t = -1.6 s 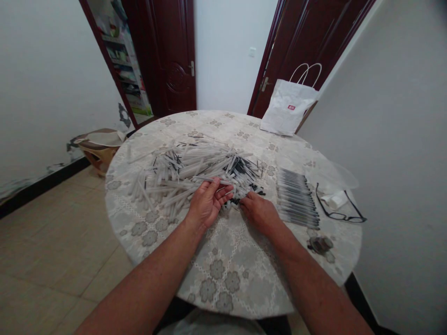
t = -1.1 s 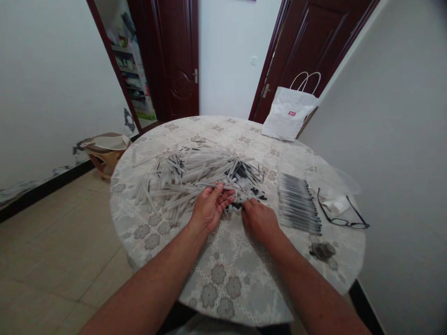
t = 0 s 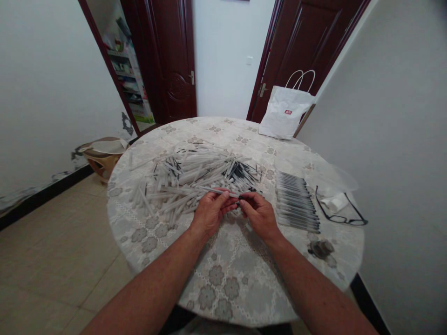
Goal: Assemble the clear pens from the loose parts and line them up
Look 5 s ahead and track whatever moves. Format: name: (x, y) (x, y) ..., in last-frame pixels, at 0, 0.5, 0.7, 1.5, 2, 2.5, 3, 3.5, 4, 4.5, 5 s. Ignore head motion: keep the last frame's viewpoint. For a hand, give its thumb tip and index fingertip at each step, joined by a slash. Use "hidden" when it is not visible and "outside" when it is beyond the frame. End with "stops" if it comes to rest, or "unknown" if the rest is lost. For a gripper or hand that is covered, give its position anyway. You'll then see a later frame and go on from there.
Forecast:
clear pen barrel: (225, 193) (224, 194) (225, 195) (225, 195) (224, 195) (225, 196) (230, 197) (229, 195) (248, 183) (243, 188) (234, 194)
clear pen cap: hidden hidden hidden hidden hidden hidden hidden hidden (215, 214) (219, 205) (214, 183)
left hand: (230, 193)/(228, 192) (232, 194)/(230, 193) (235, 196)/(233, 195) (234, 197)/(233, 195) (234, 197)/(233, 195) (236, 197)/(234, 196) (234, 197)/(233, 195) (234, 197)/(233, 195) (216, 217)/(221, 210) (220, 209)/(221, 205) (212, 181)/(209, 179)
right hand: (241, 202)/(240, 197) (242, 201)/(240, 198) (244, 199)/(242, 204) (246, 201)/(244, 201) (246, 201)/(243, 203) (244, 202)/(243, 204) (252, 195)/(248, 211) (247, 201)/(243, 206) (256, 195)/(254, 190) (254, 197)/(251, 192) (245, 204)/(243, 202)

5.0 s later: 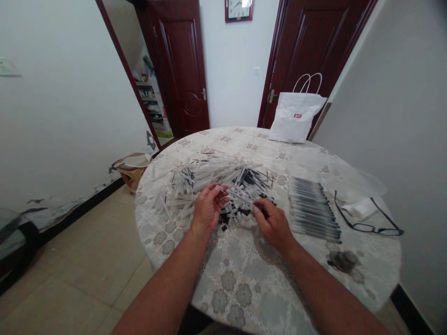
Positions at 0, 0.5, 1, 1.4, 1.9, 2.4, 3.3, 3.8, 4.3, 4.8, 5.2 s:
clear pen barrel: (243, 199) (240, 200) (239, 202) (243, 203) (297, 208) (310, 227) hidden hidden hidden hidden hidden
clear pen cap: (223, 190) (221, 190) (223, 193) (236, 198) hidden hidden hidden hidden hidden hidden hidden
black ink refill: hidden hidden hidden hidden hidden hidden hidden hidden (259, 186) (272, 191) (260, 197)
left hand: (222, 187)/(219, 185) (221, 189)/(219, 188) (224, 190)/(222, 189) (236, 195)/(233, 193) (239, 202)/(238, 202) (238, 201)/(236, 201) (221, 192)/(223, 193) (223, 194)/(226, 195) (221, 202)/(226, 202) (166, 217)/(162, 216) (169, 214)/(167, 214)
right hand: (255, 210)/(252, 207) (253, 211)/(251, 208) (252, 212)/(248, 209) (250, 211)/(247, 210) (298, 212)/(293, 212) (318, 225)/(315, 226) (258, 202)/(256, 201) (254, 189)/(256, 188) (260, 194)/(262, 195) (277, 191)/(279, 187) (267, 196)/(270, 193)

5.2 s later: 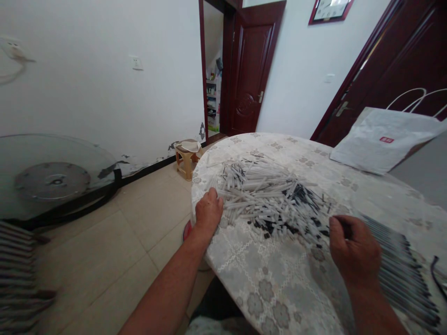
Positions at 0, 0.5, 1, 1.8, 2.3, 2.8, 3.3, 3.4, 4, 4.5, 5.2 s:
clear pen barrel: (219, 195) (236, 203) (263, 211) (266, 211) (265, 212) (280, 229) (286, 215) (279, 207) (267, 203) (272, 204) (274, 205)
black ink refill: (321, 219) (304, 212) (306, 215) (305, 217) (302, 217) hidden hidden hidden hidden hidden hidden
small black pen plug: hidden hidden hidden hidden hidden hidden hidden hidden (269, 226) (292, 218) (291, 217)
left hand: (219, 199)/(217, 198) (235, 207)/(237, 202) (261, 216)/(266, 212) (259, 217)/(264, 212) (258, 217)/(264, 213) (271, 229)/(274, 222) (279, 205)/(278, 207) (273, 200)/(273, 202) (268, 199)/(265, 201) (271, 202)/(266, 202) (274, 204)/(268, 203)
right hand: (333, 222)/(335, 219) (327, 219)/(322, 219) (338, 219)/(335, 222) (336, 220)/(333, 223) (330, 220)/(327, 222) (296, 238)/(294, 231) (298, 226)/(295, 219) (287, 227)/(285, 220) (271, 236)/(269, 235) (295, 219)/(291, 216) (294, 218)/(291, 217)

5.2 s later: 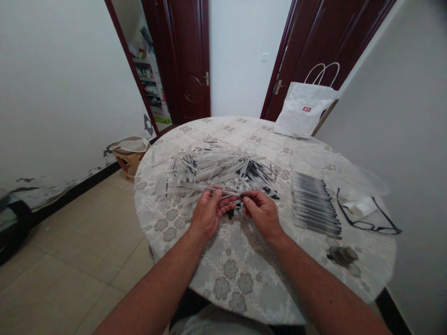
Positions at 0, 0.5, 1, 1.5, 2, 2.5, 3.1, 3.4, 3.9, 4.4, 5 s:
right hand: (243, 198)/(243, 197) (243, 198)/(242, 196) (242, 202)/(241, 196) (241, 198)/(245, 196) (240, 199)/(243, 198) (241, 200)/(243, 198) (247, 200)/(246, 203) (249, 198)/(246, 210) (248, 199)/(246, 206) (247, 201)/(245, 201) (247, 201)/(247, 213)

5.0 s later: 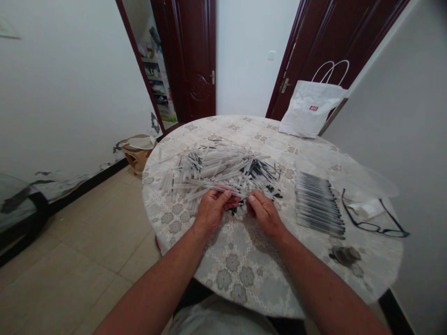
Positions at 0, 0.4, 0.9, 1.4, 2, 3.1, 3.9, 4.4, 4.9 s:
clear pen barrel: (232, 192) (236, 196) (242, 188) (240, 191) (242, 193) (229, 196) (287, 213) (315, 224) (312, 229)
clear pen cap: hidden hidden (225, 214) (219, 204) (218, 193) (211, 192) hidden hidden hidden
left hand: (232, 191)/(229, 191) (228, 198)/(228, 200) (227, 223)/(224, 224) (221, 206)/(218, 206) (217, 194)/(213, 192) (212, 189)/(212, 187) (224, 203)/(223, 203) (224, 206)/(222, 206) (218, 211)/(218, 209)
right hand: (250, 197)/(250, 209) (247, 200)/(243, 199) (252, 195)/(251, 194) (256, 196)/(253, 194) (261, 193)/(258, 193) (240, 206)/(235, 203) (289, 215)/(284, 216) (327, 230)/(320, 230) (322, 234)/(318, 234)

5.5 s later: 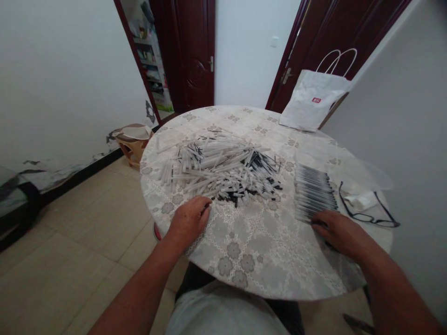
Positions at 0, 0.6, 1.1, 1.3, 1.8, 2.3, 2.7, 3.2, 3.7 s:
clear pen barrel: hidden hidden hidden hidden hidden (210, 178) (221, 170) (229, 175) (224, 175)
left hand: (208, 208)/(212, 205) (212, 201)/(214, 196) (210, 197)/(211, 195) (209, 196)/(211, 197) (217, 193)/(219, 189) (217, 179)/(219, 176) (227, 171)/(222, 160) (232, 172)/(230, 175) (231, 174)/(225, 174)
right hand: (315, 225)/(313, 227) (293, 217)/(290, 218) (239, 191)/(234, 186) (237, 190)/(233, 184) (243, 191)/(238, 188) (243, 191)/(236, 188) (245, 189)/(239, 186) (262, 177)/(260, 173) (269, 175)/(267, 174)

